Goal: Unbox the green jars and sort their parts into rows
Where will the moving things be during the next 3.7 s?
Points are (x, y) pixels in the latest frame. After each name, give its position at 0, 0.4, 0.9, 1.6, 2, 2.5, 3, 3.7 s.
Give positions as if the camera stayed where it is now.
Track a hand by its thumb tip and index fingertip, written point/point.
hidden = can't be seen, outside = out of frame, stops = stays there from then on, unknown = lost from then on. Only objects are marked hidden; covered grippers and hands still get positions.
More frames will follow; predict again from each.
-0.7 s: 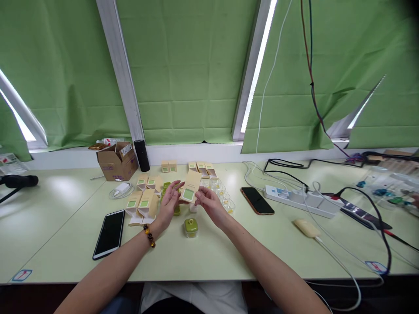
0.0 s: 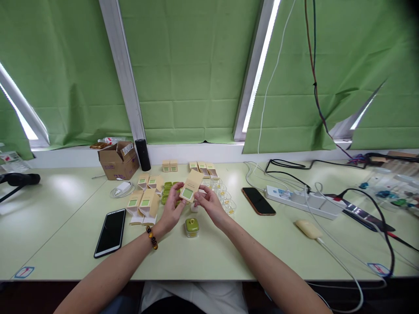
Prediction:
yellow cardboard box with green label: (191, 187) (190, 188) (191, 186) (194, 188) (199, 189) (198, 190) (190, 185) (178, 185)
left hand: (188, 198)/(184, 184) (188, 201)/(185, 185) (192, 201)/(186, 185) (193, 203)/(187, 187) (190, 198)/(190, 196) (191, 198)/(187, 205) (183, 191)/(184, 193) (168, 190)/(169, 190)

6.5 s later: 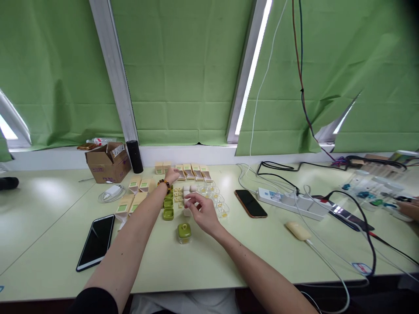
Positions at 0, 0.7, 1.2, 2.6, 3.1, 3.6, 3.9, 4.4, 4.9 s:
green jar lid: (184, 230) (185, 229) (178, 199) (186, 192) (183, 194) (178, 202) (177, 201) (165, 195) (166, 197)
clear plastic jar base: (184, 239) (184, 238) (185, 201) (191, 197) (185, 202) (183, 206) (182, 205) (185, 197) (215, 207)
left hand: (184, 167)/(182, 166) (187, 246)/(195, 222) (180, 203)/(181, 192) (177, 201)/(178, 189) (176, 199)/(177, 191) (175, 198)/(179, 194) (174, 197)/(177, 195) (166, 191)/(166, 191) (167, 192)/(168, 192)
right hand: (188, 202)/(184, 199) (203, 188)/(200, 187) (193, 197)/(191, 191) (195, 189)/(188, 196) (190, 198)/(190, 190) (186, 211)/(182, 201) (179, 211)/(183, 196) (189, 200)/(188, 188) (215, 205)/(211, 208)

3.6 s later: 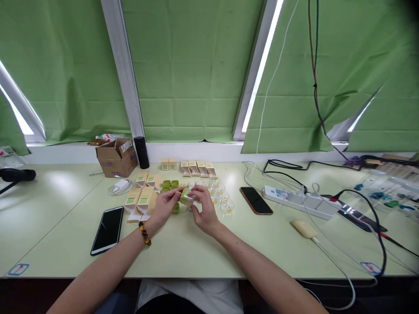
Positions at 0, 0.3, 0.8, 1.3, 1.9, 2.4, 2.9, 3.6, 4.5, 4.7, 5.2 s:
green jar lid: (184, 196) (183, 195) (171, 190) (172, 192) (173, 192) (172, 192) (178, 197) (190, 195) stops
clear plastic jar base: (190, 200) (189, 198) (193, 190) (221, 202) (223, 211) stops
white jar insert: hidden hidden (176, 189) (178, 192) (179, 192) (178, 191) (182, 195) (193, 194) (184, 197) stops
left hand: (182, 192)/(185, 189) (180, 191)/(183, 190) (172, 185)/(172, 186) (173, 187)/(174, 187) (174, 187)/(175, 187) (176, 188)/(176, 187) (183, 193)/(185, 190) (181, 192)/(179, 183) (184, 201)/(188, 188) (183, 200)/(187, 188) (184, 201)/(191, 190)
right hand: (192, 205)/(188, 195) (185, 205)/(189, 191) (195, 194)/(194, 184) (220, 200)/(216, 203) (225, 208)/(222, 211) (217, 205)/(215, 201) (183, 205)/(185, 187) (190, 204)/(195, 190) (191, 197)/(187, 188) (191, 195)/(188, 187) (188, 197)/(185, 186)

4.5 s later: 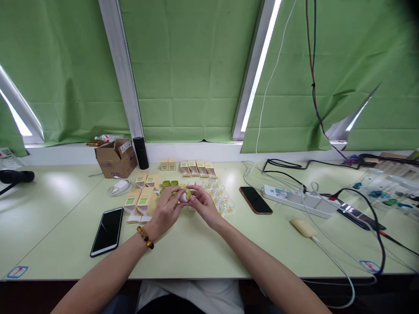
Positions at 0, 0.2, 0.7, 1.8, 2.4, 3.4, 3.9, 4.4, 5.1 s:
green jar lid: (187, 194) (187, 193) (188, 193) (188, 194) (192, 188) (209, 176) (214, 174) (212, 175) (204, 179)
white jar insert: (184, 197) (184, 195) (185, 198) (184, 197) (171, 183) (183, 193) (201, 198) (202, 202) (203, 207)
left hand: (184, 202)/(187, 189) (183, 201)/(187, 189) (183, 201)/(190, 190) (181, 201)/(187, 190) (167, 184)/(170, 178) (184, 196)/(183, 185) (204, 205)/(204, 202) (206, 207)/(203, 206) (182, 188)/(184, 186)
right hand: (190, 197)/(187, 188) (191, 195)/(187, 188) (187, 197)/(184, 186) (188, 198)/(183, 187) (196, 191)/(195, 183) (211, 180)/(213, 172) (216, 178)/(218, 170) (214, 179)/(216, 171) (206, 184)/(208, 173)

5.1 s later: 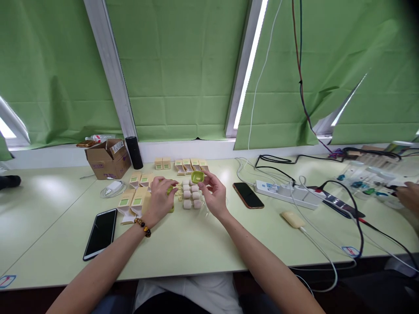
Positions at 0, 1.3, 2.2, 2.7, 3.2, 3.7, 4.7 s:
green jar lid: (197, 177) (186, 186) (183, 194) (184, 194) (183, 195) (184, 190) (182, 196)
left hand: (176, 187)/(178, 185) (181, 198)/(180, 186) (179, 197)/(180, 190) (178, 196)/(179, 194) (177, 195)/(178, 196) (179, 196)/(175, 183) (177, 198)/(179, 189)
right hand: (199, 182)/(201, 171) (191, 189)/(189, 179) (188, 193)/(183, 189) (187, 194)/(184, 188) (184, 195)/(181, 188) (185, 193)/(184, 183) (187, 201)/(182, 191)

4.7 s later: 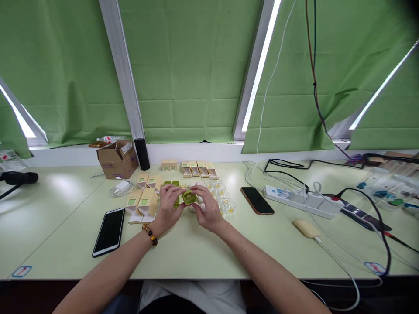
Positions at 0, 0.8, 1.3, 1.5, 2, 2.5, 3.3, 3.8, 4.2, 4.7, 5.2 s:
green jar lid: (189, 198) (190, 198) (175, 185) (172, 184) (170, 182) (173, 183) (185, 187) (170, 183) (164, 202) (165, 209) (165, 209)
left hand: (184, 200)/(186, 191) (182, 200)/(188, 192) (176, 190)/(173, 180) (174, 186)/(174, 186) (166, 180)/(175, 185) (168, 182)/(179, 188) (179, 188)/(181, 191) (172, 186)/(171, 187) (160, 202)/(161, 208) (160, 210)/(160, 217) (165, 210)/(161, 219)
right hand: (194, 204)/(190, 193) (196, 200)/(191, 200) (194, 197)/(190, 199) (189, 201)/(185, 204) (185, 200)/(184, 202) (191, 189)/(189, 183) (185, 194)/(186, 182) (196, 187)/(195, 177) (190, 202)/(186, 203) (181, 210)/(180, 216) (181, 210)/(180, 214)

